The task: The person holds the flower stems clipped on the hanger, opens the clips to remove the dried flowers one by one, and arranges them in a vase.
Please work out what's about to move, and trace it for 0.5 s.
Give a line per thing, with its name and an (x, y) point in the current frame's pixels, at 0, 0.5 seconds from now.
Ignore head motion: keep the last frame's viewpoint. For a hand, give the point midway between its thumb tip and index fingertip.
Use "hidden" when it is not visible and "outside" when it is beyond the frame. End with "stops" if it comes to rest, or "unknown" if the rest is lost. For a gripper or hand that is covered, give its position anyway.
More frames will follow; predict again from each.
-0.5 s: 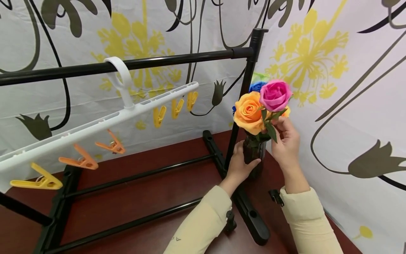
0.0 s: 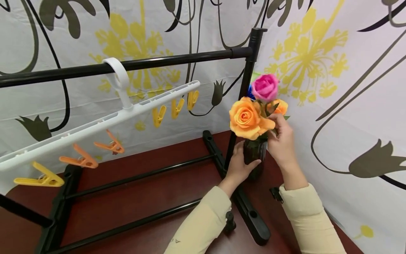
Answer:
pink rose: (266, 88) (263, 106)

